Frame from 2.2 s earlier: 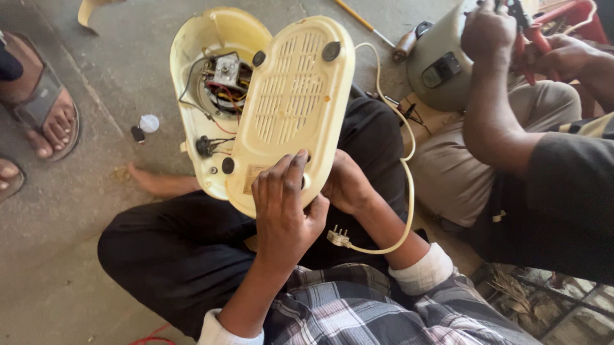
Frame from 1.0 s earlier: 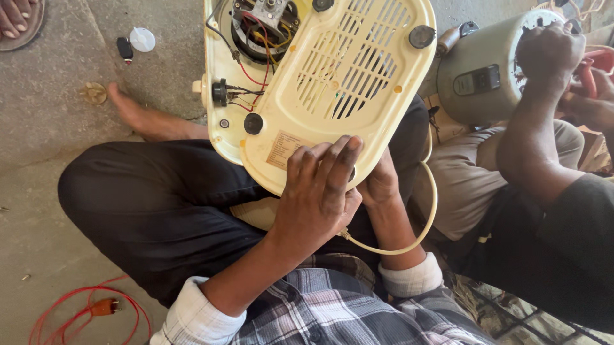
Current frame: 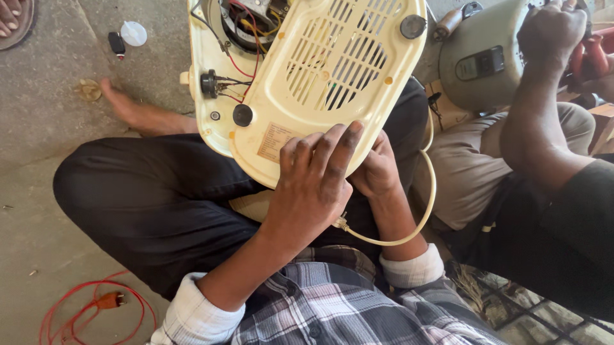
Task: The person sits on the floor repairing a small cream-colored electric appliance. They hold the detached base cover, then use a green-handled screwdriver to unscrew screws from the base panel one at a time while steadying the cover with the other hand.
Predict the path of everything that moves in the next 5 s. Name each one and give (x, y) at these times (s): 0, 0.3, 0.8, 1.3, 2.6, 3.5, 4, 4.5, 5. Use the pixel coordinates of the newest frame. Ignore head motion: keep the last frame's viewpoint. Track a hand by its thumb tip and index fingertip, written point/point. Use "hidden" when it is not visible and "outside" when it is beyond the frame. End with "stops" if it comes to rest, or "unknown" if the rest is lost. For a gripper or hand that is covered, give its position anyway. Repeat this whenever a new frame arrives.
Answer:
cream vented base cover: (329, 72) (327, 82) (326, 87) (306, 85) (276, 73) (284, 80) (286, 74) (301, 75) (306, 71)
green-handled screwdriver: hidden hidden hidden hidden hidden (340, 68) (323, 133) (293, 249) (303, 128)
left hand: (343, 178)/(353, 123) (330, 181)/(343, 136) (328, 182)/(344, 141) (292, 248)/(274, 234) (304, 79)/(299, 64) (339, 72)/(333, 63) (310, 137)/(312, 117) (306, 249)/(305, 231) (315, 133)/(309, 115)
right hand: (359, 147)/(347, 134) (341, 152)/(344, 130) (336, 158)/(339, 136) (307, 167)/(304, 137) (250, 144)/(260, 109) (276, 134)/(280, 100) (287, 126)/(286, 94) (307, 134)/(308, 105) (312, 142)/(314, 118)

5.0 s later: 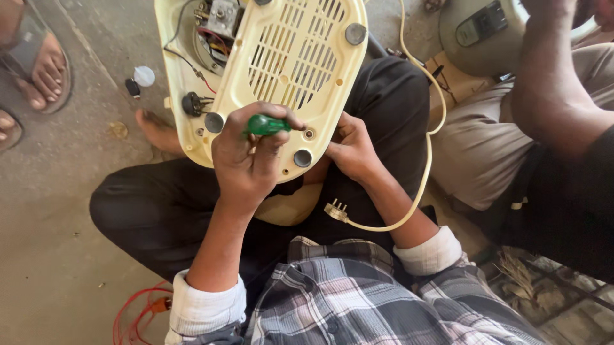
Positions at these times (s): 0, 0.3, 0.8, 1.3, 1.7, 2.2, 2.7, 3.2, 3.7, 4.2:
green-handled screwdriver: (271, 126) (280, 131) (296, 125) (300, 92) (300, 95) (261, 80) (261, 97) (229, 89) (210, 84) (207, 90)
left hand: (284, 128)/(274, 110) (299, 132)/(281, 112) (303, 131)/(306, 110) (307, 113)/(309, 109) (305, 115)/(307, 110) (277, 101)/(285, 100) (271, 115)/(277, 111) (248, 109)/(254, 101) (225, 109)/(240, 97) (223, 113)/(232, 107)
right hand: (310, 138)/(308, 113) (311, 142)/(309, 119) (311, 142)/(310, 118) (310, 142)/(309, 121) (303, 145)/(307, 122) (308, 145)/(304, 130) (304, 149)/(300, 130) (301, 147)/(295, 130) (306, 149)/(296, 136) (306, 147)/(289, 130)

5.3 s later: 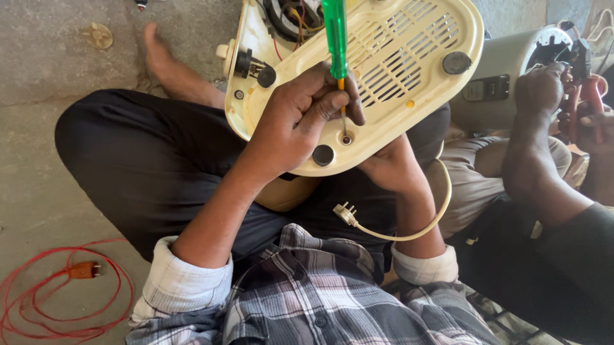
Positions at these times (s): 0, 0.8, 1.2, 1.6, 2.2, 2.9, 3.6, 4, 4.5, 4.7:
cream vented base cover: (367, 73) (366, 74) (359, 83) (355, 86) (365, 83) (370, 75) (373, 78) (366, 75) (356, 85) (355, 83)
green-handled screwdriver: (340, 69) (337, 69) (323, 74) (317, 70) (324, 67) (345, 79) (367, 86) (344, 76) (338, 64) (343, 75)
left hand: (347, 97)/(355, 93) (343, 99)/(352, 93) (338, 102)/(344, 100) (334, 100)/(338, 99) (340, 95)/(346, 89) (360, 104)/(364, 100) (373, 111)/(375, 108) (363, 102)/(360, 112) (352, 94)/(351, 107) (354, 104)/(355, 103)
right hand: (344, 151)/(352, 108) (345, 152)/(354, 105) (342, 152)/(347, 114) (345, 160)/(337, 130) (335, 156)/(348, 109) (345, 144)/(350, 114) (346, 146)/(356, 104) (350, 157)/(345, 125) (341, 150)/(345, 117) (342, 153)/(342, 118)

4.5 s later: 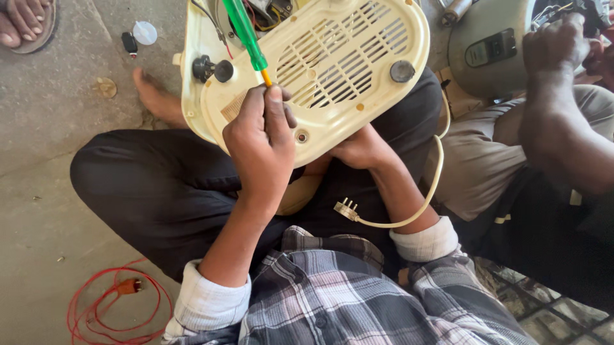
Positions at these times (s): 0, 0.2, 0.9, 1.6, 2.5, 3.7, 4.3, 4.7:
green-handled screwdriver: (258, 61) (267, 71) (266, 93) (275, 103) (272, 90) (269, 76) (270, 75) (274, 73)
left hand: (278, 88)/(288, 99) (284, 96)/(291, 95) (287, 109)/(294, 103) (293, 117)/(298, 110) (289, 107)/(289, 115) (285, 101)/(287, 107) (285, 98)/(287, 107) (288, 97)/(290, 106)
right hand: (316, 144)/(312, 110) (319, 147)/(311, 112) (322, 148)/(313, 117) (317, 146)/(309, 119) (293, 148)/(296, 112) (301, 154)/(298, 127) (295, 153)/(294, 124) (293, 155)/(293, 124)

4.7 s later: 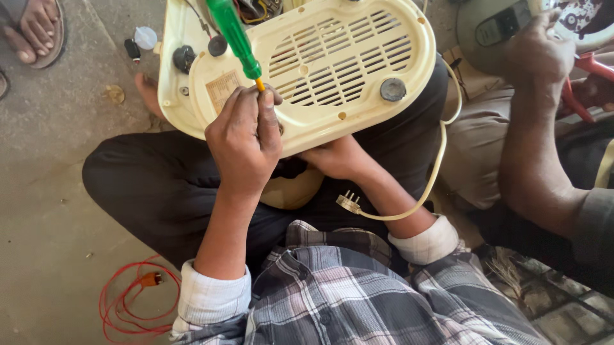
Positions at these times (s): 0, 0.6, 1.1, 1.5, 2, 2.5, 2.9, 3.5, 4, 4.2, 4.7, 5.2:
cream vented base cover: (313, 73) (310, 71) (305, 73) (308, 73) (385, 11) outside outside outside (250, 2) stops
green-handled screwdriver: (250, 66) (250, 65) (267, 72) (289, 65) (145, 76) (160, 68) (138, 68) (212, 65) (309, 120) (301, 162) (286, 141) (308, 142)
small black plastic part: (132, 49) (132, 49) (132, 49) (132, 49) (132, 49) (132, 49) (132, 49) (132, 49) (132, 49) (132, 49) (131, 47) outside
left hand: (267, 91)/(272, 100) (268, 90)/(272, 98) (272, 100)/(272, 101) (280, 109)/(273, 100) (162, 110)/(194, 115) (179, 97)/(196, 102) (161, 95)/(179, 107) (225, 105)/(224, 119) (148, 62)/(149, 62) outside (143, 41)/(123, 39) (65, 8)/outside
right hand: (288, 149)/(286, 117) (288, 147)/(291, 111) (376, 162)/(367, 150) outside outside (476, 15)/(501, 8) outside outside (303, 148)/(294, 128) (308, 174)/(303, 163) (300, 169)/(297, 146) (261, 65)/(259, 54)

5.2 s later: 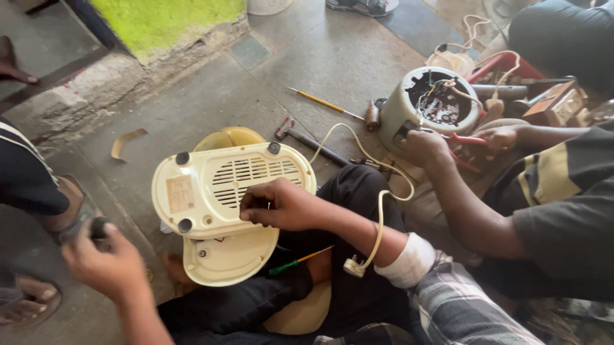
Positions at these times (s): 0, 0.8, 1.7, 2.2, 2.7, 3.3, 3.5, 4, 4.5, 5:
cream vented base cover: (234, 188) (234, 188) (234, 188) (234, 188) (234, 188) (234, 188) (235, 187) (252, 170) (275, 146) (278, 159)
small black plastic part: (99, 230) (242, 225) (238, 232) (238, 234) (243, 230) (313, 150) (315, 152) (323, 136) (255, 211) (277, 229)
left hand: (119, 228)/(107, 221) (236, 237)/(229, 227) (225, 237)/(229, 232) (238, 240)/(229, 231) (218, 238)/(217, 238) (157, 251)/(167, 247) (211, 240)/(177, 233) (212, 212)/(177, 218) (232, 206)/(198, 212) (253, 220)/(235, 232)
right hand: (243, 221)/(241, 214) (248, 235)/(240, 221) (241, 244)/(236, 231) (245, 240)/(240, 229) (248, 239)/(241, 227) (313, 151)/(311, 142) (314, 152)/(312, 149) (328, 134)/(326, 127) (263, 210)/(254, 196) (275, 210)/(265, 208)

